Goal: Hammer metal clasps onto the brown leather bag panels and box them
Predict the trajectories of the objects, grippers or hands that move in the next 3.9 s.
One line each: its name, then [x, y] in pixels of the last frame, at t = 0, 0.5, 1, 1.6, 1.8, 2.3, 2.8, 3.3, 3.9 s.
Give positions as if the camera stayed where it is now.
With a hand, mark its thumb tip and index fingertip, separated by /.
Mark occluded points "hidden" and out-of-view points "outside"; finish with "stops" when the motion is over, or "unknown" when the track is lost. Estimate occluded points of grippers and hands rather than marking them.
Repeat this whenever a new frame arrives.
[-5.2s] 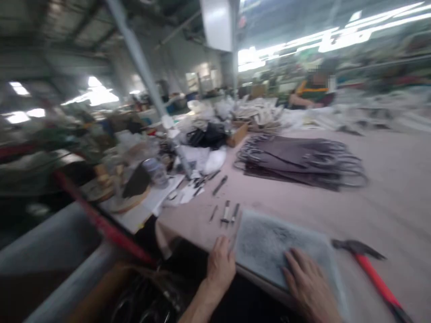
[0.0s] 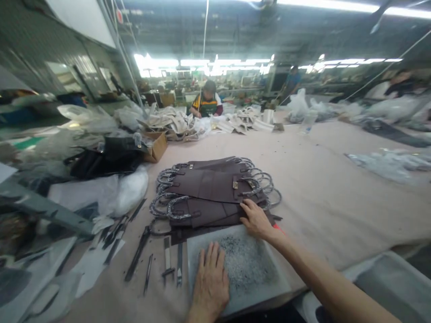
brown leather bag panel with clasp: [209, 186] [214, 187] [236, 204] [235, 233] [238, 236] [238, 231] [239, 227] [237, 230] [239, 233]
left hand: [221, 268]/[224, 250] [227, 274]/[227, 254] [227, 275]/[229, 258] [212, 304]/[211, 280] [210, 302]/[208, 279] [206, 286]/[204, 270] [207, 282]/[205, 266] [203, 291]/[203, 274] [203, 290]/[203, 275]
right hand: [242, 216]/[238, 204] [249, 200]/[251, 199] [260, 250]/[255, 249] outside outside [278, 279]/[276, 261] [277, 276]/[275, 258] [280, 285]/[277, 266] [268, 287]/[261, 274]

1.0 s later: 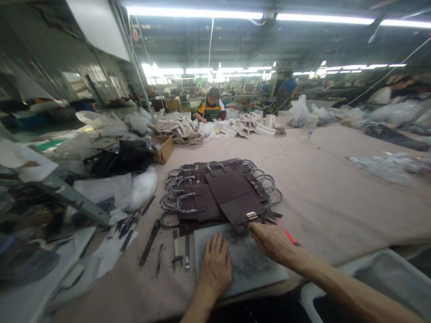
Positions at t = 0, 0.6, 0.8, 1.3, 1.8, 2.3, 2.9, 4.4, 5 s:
brown leather bag panel with clasp: [232, 195] [233, 220] [236, 221] [235, 219] stops
two-pronged metal punch: [176, 249] [176, 249] [176, 249] [176, 249] [176, 249] [176, 249] [176, 249] [184, 242] [219, 262]
left hand: [226, 253]/[228, 239] [214, 276]/[212, 258] [212, 275]/[210, 258] [208, 263]/[206, 251] [209, 260]/[207, 248] [206, 266]/[205, 254] [206, 266]/[205, 255] [196, 250]/[190, 249] [229, 264]/[228, 258]
right hand: [254, 230]/[249, 229] [256, 311]/[242, 294] [257, 307]/[247, 291] [269, 253]/[268, 240] [268, 252]/[267, 238] [270, 258]/[268, 244] [261, 258]/[254, 249] [256, 262]/[252, 251] [256, 262]/[252, 250]

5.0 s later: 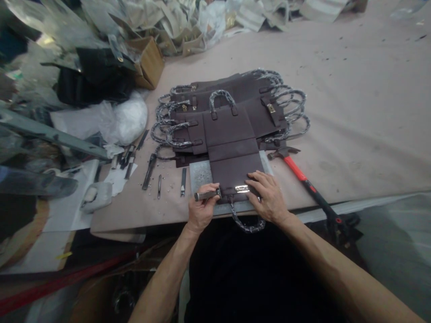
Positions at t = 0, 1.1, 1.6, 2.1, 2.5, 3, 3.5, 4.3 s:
red and black claw hammer: [302, 179] [302, 179] [302, 179] [302, 179] [302, 179] [302, 179] [307, 188] [269, 212]
two-pronged metal punch: [207, 195] [212, 195] [206, 199] [212, 193] [215, 190] [220, 188] [222, 183] [224, 190]
left hand: [218, 195]/[216, 191] [221, 194]/[220, 192] [217, 195]/[218, 193] [222, 192]/[223, 191] [222, 192]/[224, 190] [223, 193]/[227, 189] [223, 192]/[228, 188] [225, 192]/[230, 191]
right hand: [248, 192]/[245, 183] [248, 192]/[245, 183] [249, 192]/[245, 182] [249, 192]/[245, 183] [249, 192]/[246, 182] [265, 185]/[263, 176] [294, 184]/[300, 187] [289, 207]/[296, 215]

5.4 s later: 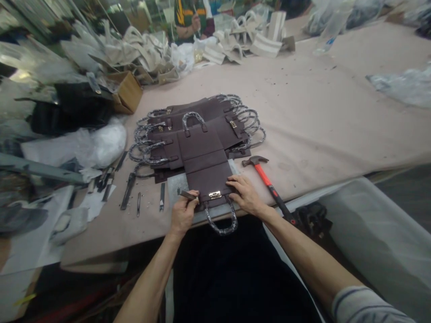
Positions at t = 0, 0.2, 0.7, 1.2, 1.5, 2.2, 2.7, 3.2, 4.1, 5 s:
red and black claw hammer: [267, 183] [267, 183] [267, 183] [267, 183] [267, 183] [267, 183] [268, 183] [267, 184] [275, 174] [314, 164]
two-pronged metal punch: [189, 195] [196, 202] [203, 187] [226, 189] [227, 189] [231, 187] [229, 188] [229, 186] [230, 186] [233, 185]
left hand: [196, 199]/[198, 196] [198, 200]/[199, 198] [213, 191]/[211, 188] [228, 193]/[229, 190] [228, 193]/[229, 190] [229, 193]/[231, 190] [228, 192]/[230, 190] [229, 191]/[231, 188] [230, 192]/[234, 188] [231, 192]/[235, 191]
right hand: [230, 195]/[224, 185] [233, 195]/[226, 185] [238, 200]/[233, 199] [239, 200]/[234, 199] [239, 200]/[234, 199] [239, 200]/[235, 199] [271, 185]/[271, 181] [268, 188]/[268, 186] [274, 178]/[275, 190] [296, 182]/[301, 195]

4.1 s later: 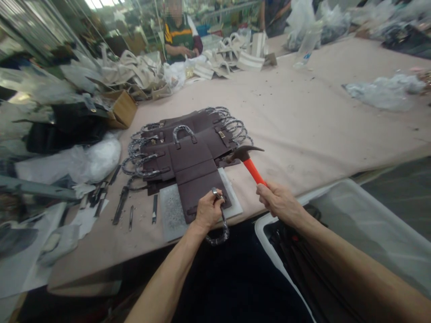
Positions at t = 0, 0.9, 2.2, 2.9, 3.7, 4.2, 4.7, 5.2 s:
red and black claw hammer: [259, 179] [286, 169] [258, 183] stops
two-pronged metal punch: [218, 194] [220, 193] [199, 186] [122, 209] [119, 214] stops
left hand: [220, 199]/[223, 195] [222, 199]/[225, 198] [209, 184]/[211, 186] [141, 216]/[139, 217] [188, 215]/[196, 215] [187, 219]/[197, 215] [153, 209]/[153, 209] [156, 210]/[151, 211]
right hand: [257, 184]/[259, 195] [269, 187]/[276, 199] [225, 208]/[218, 192] [218, 202]/[218, 199] [224, 200]/[219, 204] [227, 206]/[215, 206] [215, 202]/[214, 201] [215, 203]/[214, 202]

